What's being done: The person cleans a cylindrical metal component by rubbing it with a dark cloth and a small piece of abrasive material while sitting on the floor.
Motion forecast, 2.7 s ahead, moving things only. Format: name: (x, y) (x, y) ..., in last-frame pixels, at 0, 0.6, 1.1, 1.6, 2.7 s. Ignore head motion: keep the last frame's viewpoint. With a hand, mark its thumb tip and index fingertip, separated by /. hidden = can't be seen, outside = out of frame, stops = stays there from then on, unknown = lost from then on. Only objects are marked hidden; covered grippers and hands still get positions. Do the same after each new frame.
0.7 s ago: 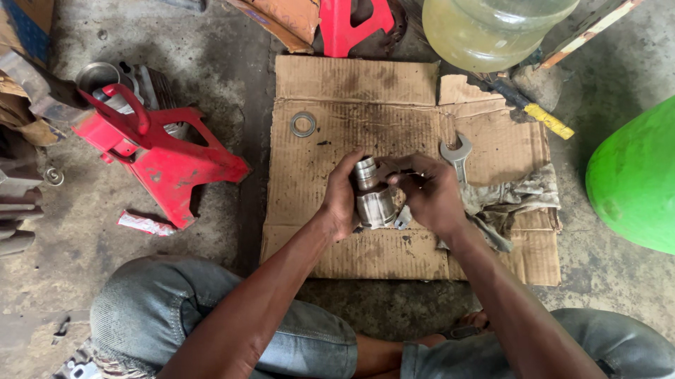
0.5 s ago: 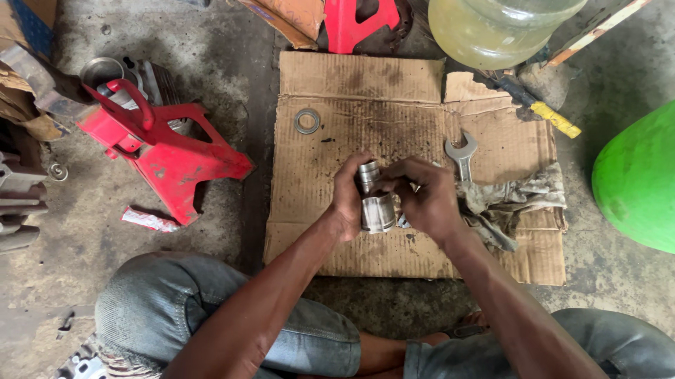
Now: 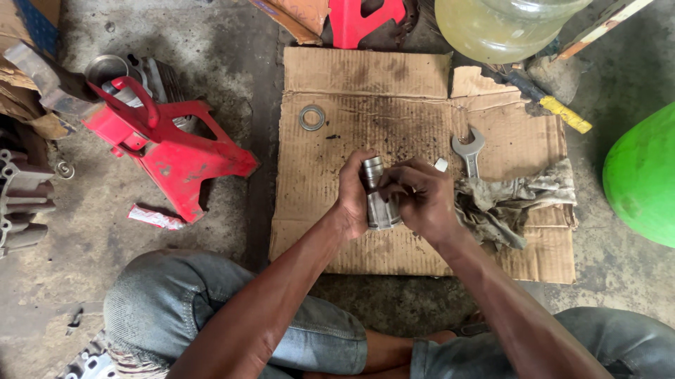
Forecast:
left hand: (371, 145)/(382, 176) (363, 146)/(394, 164) (376, 151)/(397, 168) (376, 146)/(398, 169) (377, 151)/(392, 169)
right hand: (402, 184)/(387, 181) (401, 185)/(384, 183) (412, 181)/(388, 181) (423, 163)/(399, 167) (393, 183)/(376, 186)

